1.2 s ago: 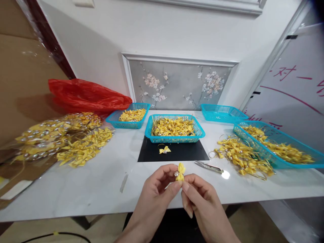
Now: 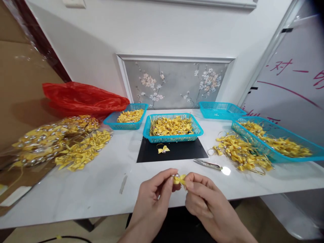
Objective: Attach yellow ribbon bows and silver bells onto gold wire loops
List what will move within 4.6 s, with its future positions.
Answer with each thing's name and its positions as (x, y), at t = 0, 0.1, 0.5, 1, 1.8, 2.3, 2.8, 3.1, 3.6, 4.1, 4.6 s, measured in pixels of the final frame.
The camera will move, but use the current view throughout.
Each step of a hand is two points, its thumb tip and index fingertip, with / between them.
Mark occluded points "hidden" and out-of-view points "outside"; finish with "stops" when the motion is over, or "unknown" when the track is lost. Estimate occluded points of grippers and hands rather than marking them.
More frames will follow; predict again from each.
yellow bow with silver bell and gold loop: (179, 180) (179, 181) (180, 178) (181, 181) (179, 184) (179, 183) (177, 183) (177, 181) (218, 153) (231, 143) hidden
left hand: (176, 178)/(179, 173) (175, 178)/(178, 170) (175, 180)/(178, 179) (175, 182)/(179, 185) (176, 183)/(180, 188) (182, 189)/(179, 179) (175, 173)/(174, 178) (167, 166)/(174, 175) (169, 164)/(176, 170) (180, 168)/(184, 175) (164, 166)/(167, 171)
right hand: (184, 179)/(189, 192) (184, 181)/(189, 193) (179, 191)/(179, 203) (187, 175)/(186, 184) (182, 180)/(182, 195) (183, 177)/(186, 194) (182, 178)/(184, 195) (181, 179)/(182, 194) (222, 154)/(219, 161) (231, 143)/(234, 146) (192, 126)/(192, 123)

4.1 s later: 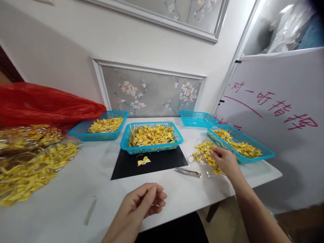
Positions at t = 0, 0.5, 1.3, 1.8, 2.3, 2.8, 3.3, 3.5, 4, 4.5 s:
yellow ribbon bow: hidden hidden hidden hidden (157, 153) (133, 165) (96, 122) hidden hidden hidden
left hand: (160, 186)/(165, 193) (143, 185)/(147, 190) (138, 189)/(143, 194) (141, 188)/(145, 193) (143, 185)/(147, 184) (135, 164)/(132, 177) (99, 120)/(99, 124) (109, 117)/(109, 117) (119, 111)/(118, 112) (110, 153)/(110, 148)
right hand: (209, 152)/(212, 155) (174, 137)/(174, 135) (170, 138)/(170, 134) unknown

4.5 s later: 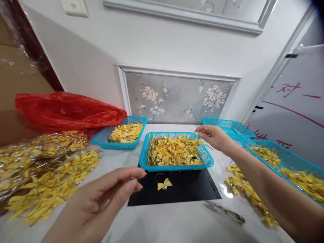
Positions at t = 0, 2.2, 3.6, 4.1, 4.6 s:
yellow bow with silver bell and gold loop: (199, 141) (239, 222) outside outside outside
left hand: (134, 183)/(133, 172) (245, 235)/(224, 199) outside outside outside
right hand: (195, 133)/(195, 134) (284, 220)/(264, 210) outside (229, 242)/outside outside

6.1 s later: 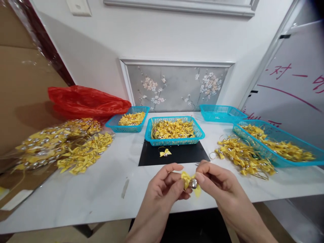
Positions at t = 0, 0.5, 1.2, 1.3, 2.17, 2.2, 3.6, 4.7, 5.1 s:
yellow bow with silver bell and gold loop: (192, 183) (188, 187) (191, 187) (190, 189) (191, 187) (191, 187) (189, 176) (187, 182) (185, 182)
left hand: (184, 177)/(183, 171) (191, 189)/(190, 188) (190, 194)/(183, 180) (196, 200)/(189, 185) (186, 178)/(188, 178) (188, 179)/(189, 180) (192, 181)/(196, 180) (189, 177)/(189, 188) (186, 182)/(184, 188)
right hand: (196, 172)/(199, 185) (194, 181)/(196, 196) (195, 178)/(199, 193) (194, 180)/(198, 195) (193, 175)/(199, 190) (193, 174)/(199, 190) (193, 167)/(195, 181) (189, 174)/(193, 191) (188, 176)/(192, 190)

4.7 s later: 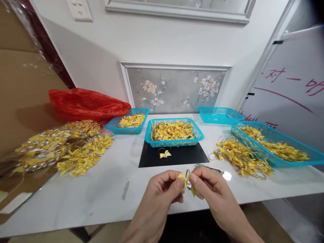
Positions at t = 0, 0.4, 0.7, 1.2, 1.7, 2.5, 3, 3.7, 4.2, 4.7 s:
yellow bow with silver bell and gold loop: (187, 182) (186, 182) (188, 183) (185, 182) (176, 188) (180, 191) (179, 200) (178, 193) (181, 203) (184, 207)
left hand: (189, 177)/(189, 187) (186, 181)/(185, 188) (189, 187)/(182, 174) (178, 193)/(177, 177) (175, 184)/(174, 193) (173, 197)/(174, 201) (181, 199)/(176, 203) (167, 187)/(172, 185) (168, 204)/(183, 207) (170, 214)/(186, 214)
right hand: (190, 174)/(193, 191) (189, 176)/(193, 190) (191, 172)/(193, 188) (190, 173)/(191, 189) (180, 180)/(184, 195) (186, 184)/(185, 196) (185, 194)/(182, 209) (185, 184)/(186, 199) (188, 198)/(185, 207) (192, 210)/(189, 213)

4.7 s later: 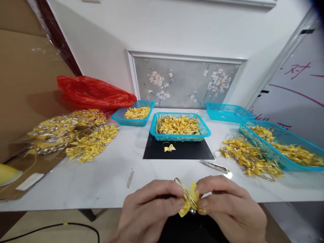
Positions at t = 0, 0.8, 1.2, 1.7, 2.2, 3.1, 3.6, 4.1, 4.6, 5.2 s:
yellow bow with silver bell and gold loop: (191, 200) (188, 198) (189, 194) (185, 188) (183, 192) (173, 177) (167, 169) (171, 176) (176, 175) (180, 168)
left hand: (175, 205)/(195, 207) (167, 200)/(187, 205) (168, 199)/(186, 205) (165, 190)/(181, 199) (170, 185)/(177, 190) (175, 184)/(170, 171) (176, 176)/(172, 171) (167, 163)/(174, 167) (172, 177)/(180, 172) (181, 168)/(179, 165)
right hand: (199, 203)/(199, 207) (197, 209)/(199, 207) (202, 186)/(196, 196) (199, 188)/(194, 168) (196, 182)/(185, 177) (178, 181)/(172, 173) (178, 163)/(173, 164) (181, 171)/(177, 168) (181, 170)/(176, 162) (196, 217)/(188, 219)

